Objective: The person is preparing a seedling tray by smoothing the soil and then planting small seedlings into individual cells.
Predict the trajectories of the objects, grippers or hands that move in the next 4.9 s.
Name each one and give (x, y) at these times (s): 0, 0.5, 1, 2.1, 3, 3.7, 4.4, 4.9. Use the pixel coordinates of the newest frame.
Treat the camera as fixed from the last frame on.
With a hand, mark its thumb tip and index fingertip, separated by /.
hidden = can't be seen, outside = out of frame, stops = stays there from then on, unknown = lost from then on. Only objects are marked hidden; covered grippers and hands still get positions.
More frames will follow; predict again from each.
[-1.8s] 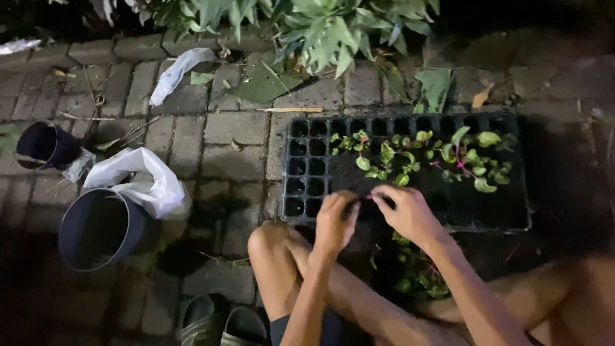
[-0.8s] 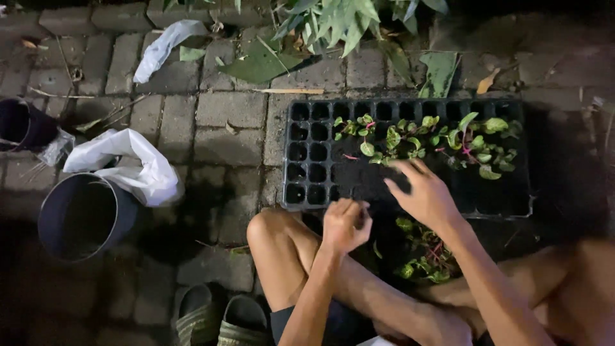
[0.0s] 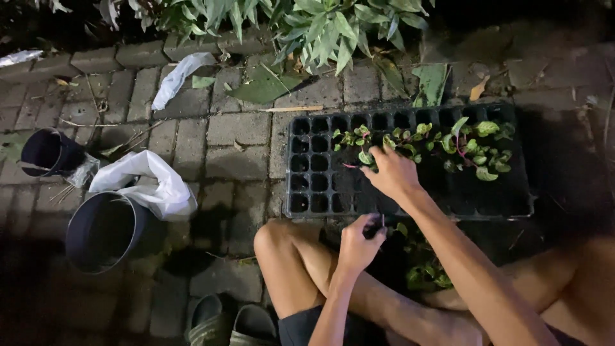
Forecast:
green seedling with pink stem: hidden (379, 213) (371, 198) (343, 178) stops
bright green leafy seedling: hidden hidden hidden hidden (410, 244) (357, 225) (328, 184) (334, 203)
small dark-leaved seedling: hidden hidden hidden hidden (447, 228) (488, 226) (487, 225) (497, 225)
left hand: (386, 230)/(380, 219) (364, 215)/(365, 214) (366, 192)/(365, 190) (383, 237)/(384, 227) (394, 244)/(391, 243) (357, 231)/(347, 224) (328, 190)/(322, 184) (359, 240)/(351, 218)
right hand: (367, 169)/(374, 154) (368, 159)/(370, 154) (368, 144)/(369, 141) (441, 257)/(445, 251) (452, 236)/(452, 222) (508, 224)/(503, 214) (509, 223)/(502, 210) (511, 223)/(518, 209)

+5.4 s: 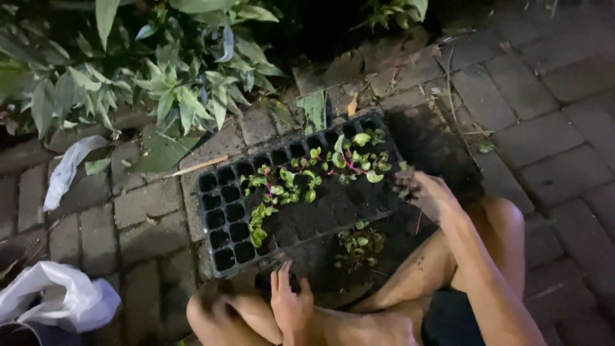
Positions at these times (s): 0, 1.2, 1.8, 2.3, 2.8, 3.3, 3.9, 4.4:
small dark-leaved seedling: (406, 183) (396, 165) (392, 161) stops
small dark-leaved seedling: hidden hidden hidden (367, 242) (398, 185) (398, 188) (404, 170) (404, 170)
small dull green seedling: hidden hidden hidden hidden hidden hidden (361, 239) (338, 257)
left hand: (302, 283)/(290, 263) (304, 279)/(294, 262) (342, 253)/(338, 243) (352, 256)/(348, 248) (345, 250)/(334, 243) (342, 248)/(340, 244) (349, 255)/(325, 232) (346, 262)/(338, 243)
right hand: (414, 172)/(402, 175) (400, 172)/(419, 170) (367, 241)/(368, 230) (372, 238)/(375, 232) (400, 193)/(401, 191) (401, 188)/(399, 185) (376, 246)/(364, 219) (364, 272)/(343, 236)

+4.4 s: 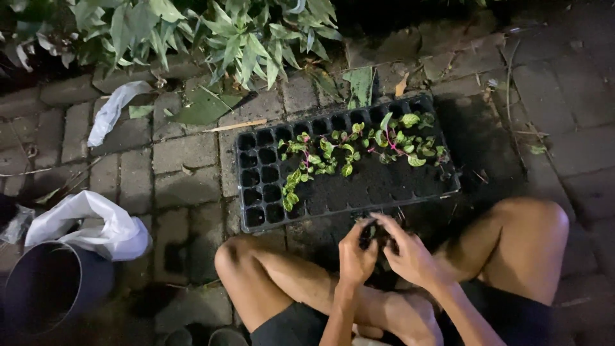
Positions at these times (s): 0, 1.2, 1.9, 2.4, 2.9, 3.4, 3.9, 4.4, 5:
small dull green seedling: (370, 231) (313, 183) (316, 187) stops
seedling with thin pink stem: hidden hidden hidden hidden hidden (407, 220) (423, 198) (435, 184) (373, 238)
left hand: (375, 238)/(370, 219) (312, 191)/(313, 186) (377, 215)/(377, 205) (375, 227)/(376, 219) (383, 249)/(379, 234) (365, 231)/(364, 227) (331, 227)/(334, 211) (330, 225)/(336, 210) (361, 236)/(361, 232)
right hand: (390, 252)/(375, 214) (406, 199)/(400, 191) (427, 323)/(426, 317) (426, 224)/(431, 220) (399, 248)/(393, 234) (405, 230)/(404, 220) (420, 203)/(417, 191) (427, 196)/(426, 183) (367, 252)/(364, 229)

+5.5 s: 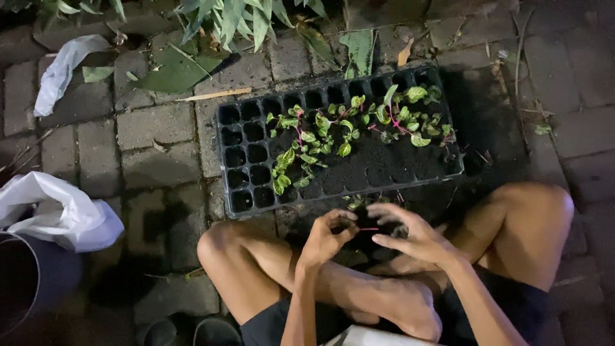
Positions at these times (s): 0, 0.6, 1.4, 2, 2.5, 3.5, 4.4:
seedling with thin pink stem: (371, 230) (435, 159) (450, 153) (436, 147) hidden hidden hidden
red-stemmed cutting: hidden hidden hidden hidden hidden (368, 214) (386, 174)
left hand: (355, 230)/(356, 221) (350, 219)/(350, 207) (349, 218)/(350, 206) (352, 218)/(351, 204) (348, 212)/(347, 199) (353, 220)/(353, 205) (351, 213)/(348, 202)
right hand: (372, 238)/(369, 205) (433, 162)/(435, 156) (456, 142)/(460, 144) (435, 152)/(434, 147) (410, 169)/(415, 159) (386, 226)/(381, 214) (388, 184)/(384, 170)

